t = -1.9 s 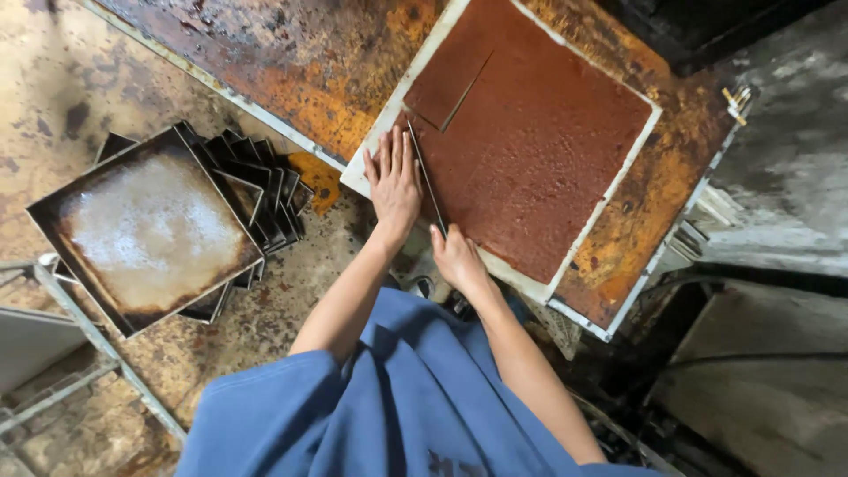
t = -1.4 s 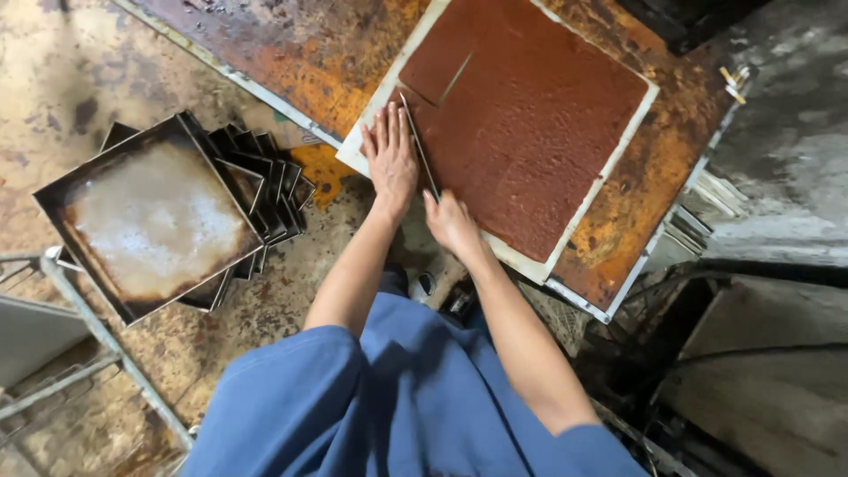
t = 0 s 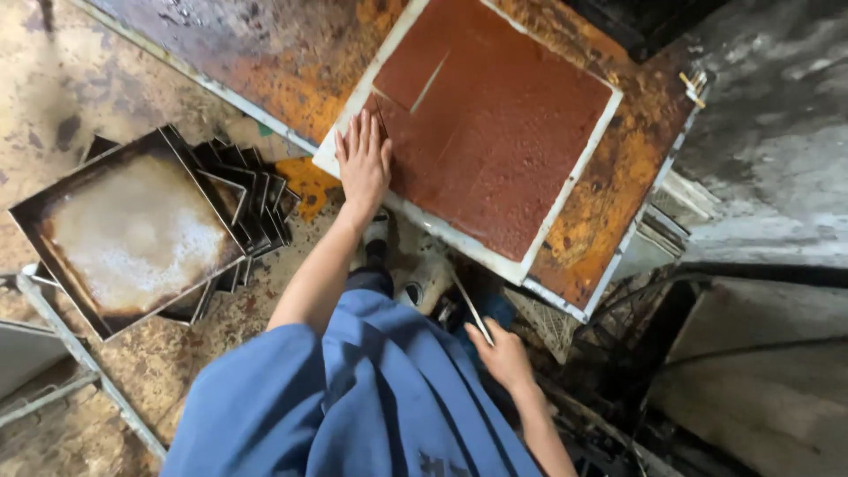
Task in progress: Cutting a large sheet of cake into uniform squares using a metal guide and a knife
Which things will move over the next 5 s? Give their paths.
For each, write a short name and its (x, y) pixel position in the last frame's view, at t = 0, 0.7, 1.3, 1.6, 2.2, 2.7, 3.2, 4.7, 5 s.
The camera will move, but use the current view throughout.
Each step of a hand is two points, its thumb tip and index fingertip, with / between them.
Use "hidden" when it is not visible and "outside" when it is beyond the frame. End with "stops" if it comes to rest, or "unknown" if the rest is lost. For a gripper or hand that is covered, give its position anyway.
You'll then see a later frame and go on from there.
long knife with black handle: (469, 305) (583, 219) (583, 211) (582, 209) (584, 219) (590, 205) (392, 71) (400, 86) (399, 94)
left hand: (393, 143)/(377, 117) (416, 91)/(404, 56) (479, 1)/outside outside (399, 27)/outside (349, 32)/(353, 17) (384, 91)/(375, 66) (396, 91)/(385, 67) (391, 94)/(383, 64)
right hand: (471, 325)/(477, 329) (556, 240)/(548, 256) (555, 233)/(545, 250) (555, 230)/(545, 246) (555, 239)/(545, 251) (550, 231)/(551, 242) (407, 120)/(410, 87) (414, 155)/(414, 110) (418, 161)/(417, 117)

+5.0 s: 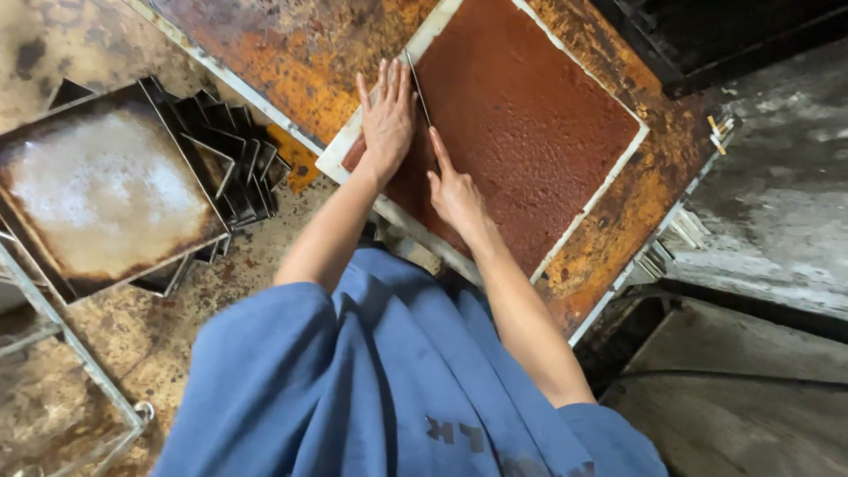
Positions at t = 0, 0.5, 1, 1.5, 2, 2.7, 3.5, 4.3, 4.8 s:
long knife with black handle: (424, 106) (437, 146) (434, 138) (446, 191) (444, 192) (452, 231) (484, 304) (454, 46) (453, 44)
left hand: (413, 97)/(409, 63) (433, 145)/(424, 114) (436, 160)/(429, 129) (436, 169)/(431, 140) (440, 198)/(435, 169) (441, 198)/(437, 170) (388, 103)/(375, 69) (444, 51)/(437, 17) (443, 54)/(434, 23)
right hand: (434, 181)/(440, 134) (441, 212)/(449, 167) (440, 210)/(448, 164) (445, 249)/(454, 204) (449, 261)/(456, 219) (454, 290)/(462, 255) (493, 361)/(500, 317) (457, 108)/(467, 68) (449, 110)/(460, 63)

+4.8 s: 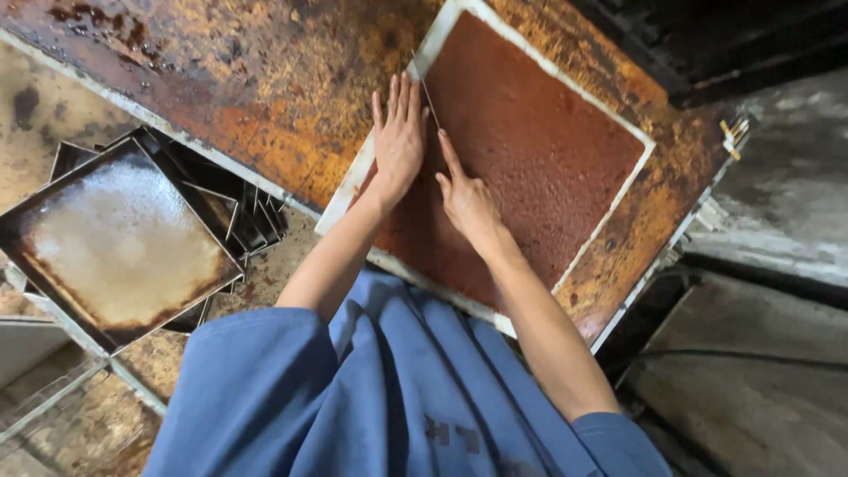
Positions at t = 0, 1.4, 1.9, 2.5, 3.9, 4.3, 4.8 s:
long knife with black handle: (433, 113) (451, 171) (448, 189) (458, 202) (485, 293) (495, 320) (500, 337)
left hand: (425, 111)/(413, 81) (435, 151)/(427, 120) (435, 158)/(427, 127) (452, 211)/(445, 184) (465, 304)/(477, 280) (464, 306)/(476, 278) (469, 306)/(480, 284)
right hand: (436, 176)/(443, 131) (453, 223)/(455, 180) (451, 242)/(454, 193) (464, 257)/(466, 217) (487, 341)/(490, 305) (497, 372)/(499, 337) (505, 388)/(508, 354)

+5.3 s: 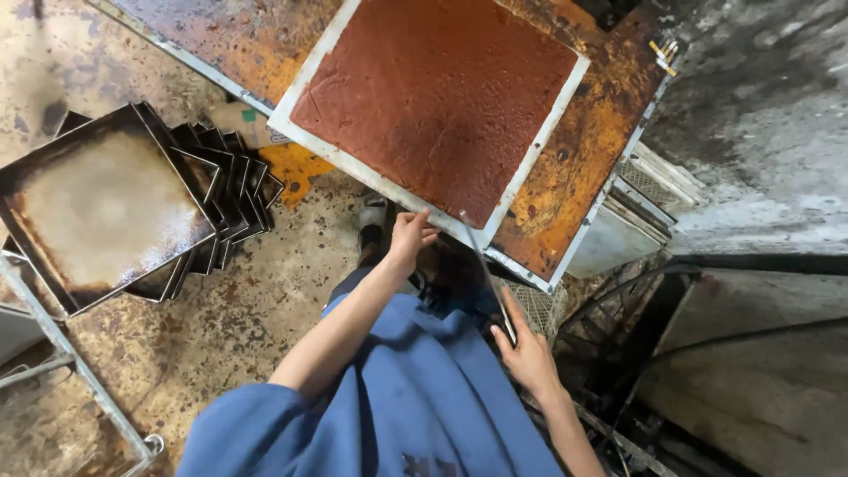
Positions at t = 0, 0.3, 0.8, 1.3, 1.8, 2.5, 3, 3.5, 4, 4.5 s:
long knife with black handle: (489, 276) (531, 231) (495, 190) (439, 50) outside outside outside outside outside (392, 21)
brown cake sheet on white board: (435, 93) (422, 89) (415, 85) stops
left hand: (424, 209)/(419, 214) (396, 193)/(398, 204) (337, 54)/(332, 50) (371, 13)/outside outside outside outside outside (392, 8)/outside (399, 40)/(394, 12)
right hand: (496, 328)/(504, 287) (506, 291)/(507, 289) (475, 244)/(475, 246) (434, 92)/(450, 86) (390, 14)/outside (384, 12)/outside (383, 16)/outside (377, 24)/outside (380, 30)/outside (386, 71)/(395, 26)

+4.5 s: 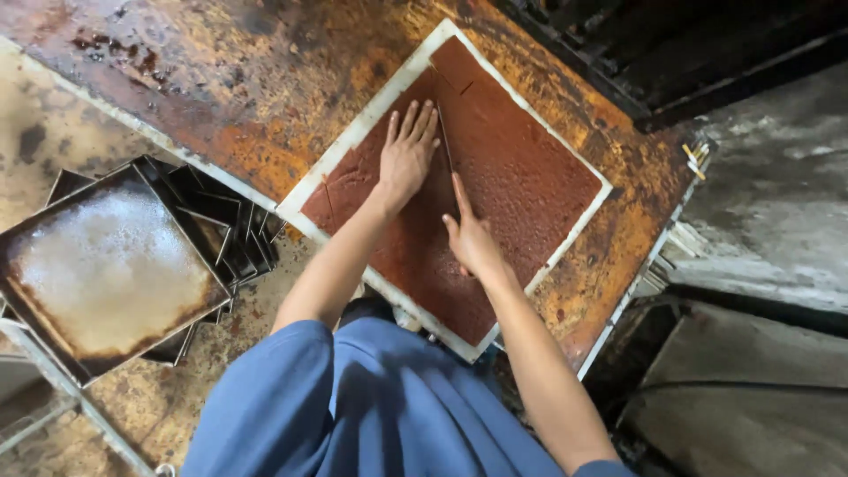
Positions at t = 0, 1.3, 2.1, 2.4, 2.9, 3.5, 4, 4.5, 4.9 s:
long knife with black handle: (449, 159) (462, 240) (475, 283) (476, 302) (484, 339) (480, 349) (484, 280) (572, 262) (504, 111)
left hand: (439, 136)/(435, 105) (453, 233)/(452, 204) (464, 274)/(461, 248) (467, 292)/(464, 269) (465, 300)/(466, 277) (468, 299)/(466, 276) (431, 224)/(429, 200) (498, 46)/(497, 18) (432, 57)/(425, 22)
right hand: (442, 210)/(451, 162) (448, 295)/(460, 249) (469, 341)/(476, 300) (474, 357)/(478, 318) (480, 400)/(487, 361) (480, 408)/(483, 374) (459, 341)/(492, 325) (542, 313)/(546, 317) (493, 153)/(503, 141)

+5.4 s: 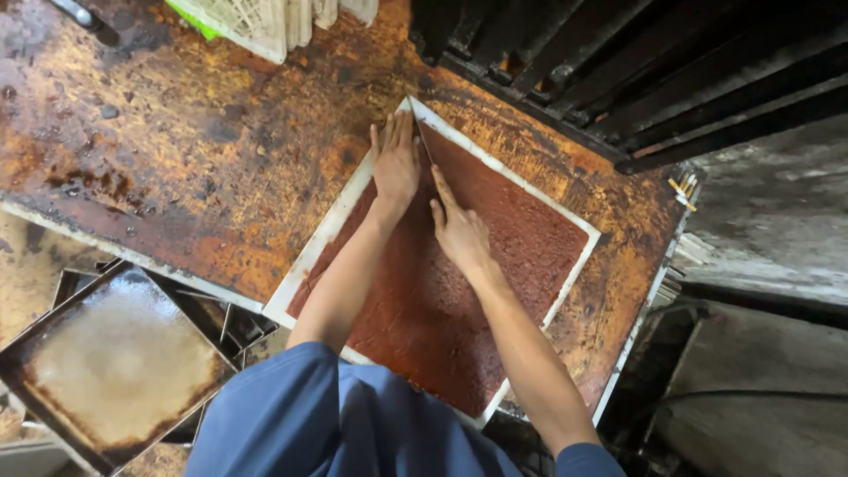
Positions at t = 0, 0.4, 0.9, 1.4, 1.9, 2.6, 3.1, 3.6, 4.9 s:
long knife with black handle: (428, 152) (429, 148) (427, 141) (436, 178) (429, 161) (444, 223) (456, 240) (468, 275) (500, 386)
left hand: (420, 141)/(409, 114) (421, 141)/(412, 114) (421, 140)/(412, 116) (422, 139)/(412, 114) (419, 142)/(412, 113) (437, 195)/(429, 167) (453, 232)/(445, 208) (461, 262)/(455, 238) (484, 346)/(480, 322)
right hand: (433, 202)/(431, 164) (431, 199)/(430, 162) (434, 196)/(436, 156) (440, 222)/(443, 181) (435, 217)/(441, 176) (439, 281)/(442, 230) (459, 289)/(459, 247) (463, 323)/(465, 279) (493, 429)/(497, 385)

